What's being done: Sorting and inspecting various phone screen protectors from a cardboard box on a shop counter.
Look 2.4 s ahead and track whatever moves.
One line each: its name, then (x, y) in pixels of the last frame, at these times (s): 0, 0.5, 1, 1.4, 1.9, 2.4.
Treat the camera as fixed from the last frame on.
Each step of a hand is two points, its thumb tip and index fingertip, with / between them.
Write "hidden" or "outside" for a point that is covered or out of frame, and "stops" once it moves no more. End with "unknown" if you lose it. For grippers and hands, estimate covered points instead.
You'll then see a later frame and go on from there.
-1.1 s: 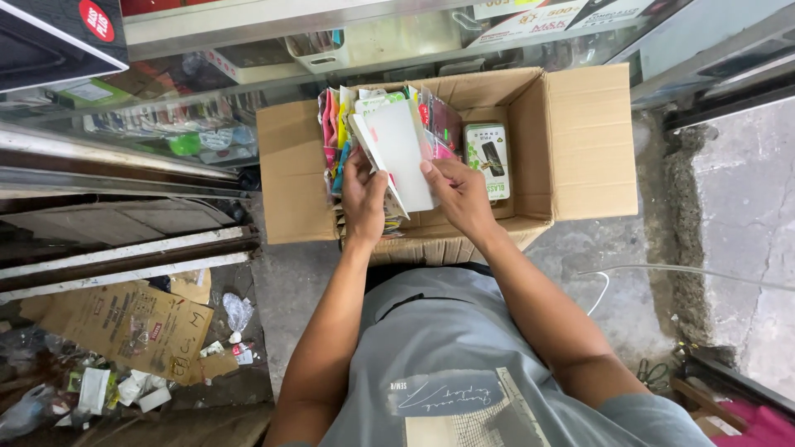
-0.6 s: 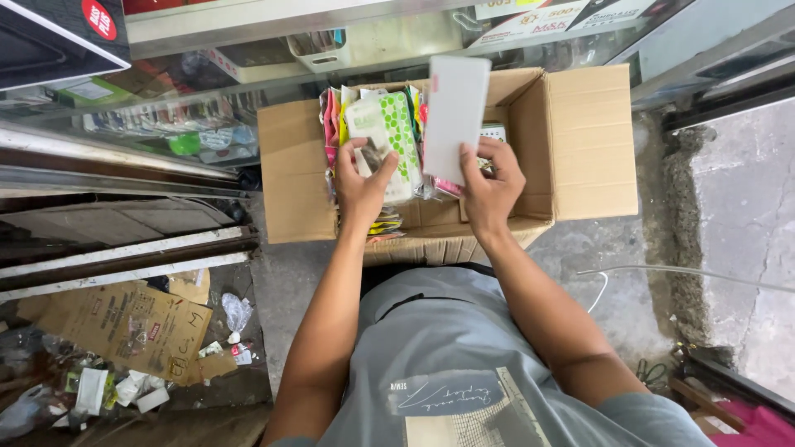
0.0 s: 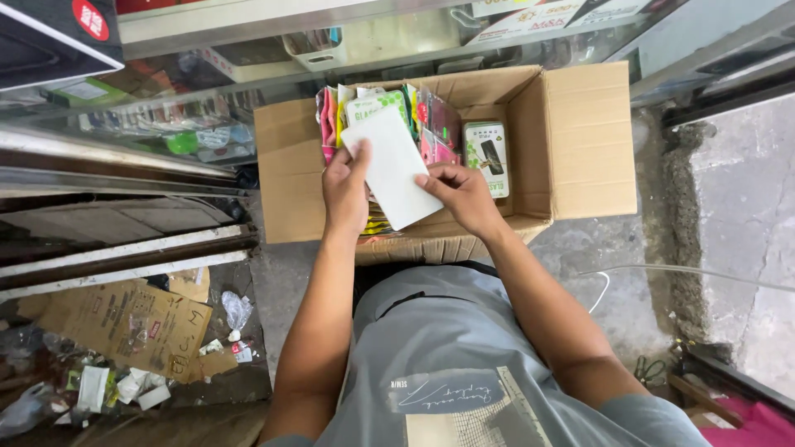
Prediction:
white paper sleeve: (393, 168) (373, 168) (389, 168) (409, 208) (420, 229) (417, 230)
clear glass screen protector with red tab: hidden hidden hidden (409, 201) (449, 161) (443, 150)
left hand: (359, 147)/(363, 134) (350, 146)/(354, 138) (378, 153)/(385, 146) (405, 185)/(410, 181) (421, 214)/(426, 211) (417, 215)/(422, 214)
right hand: (424, 180)/(421, 181) (398, 218)/(399, 156) (405, 207)/(415, 147) (432, 164)/(425, 162) (473, 141)/(465, 143) (454, 160)/(449, 158)

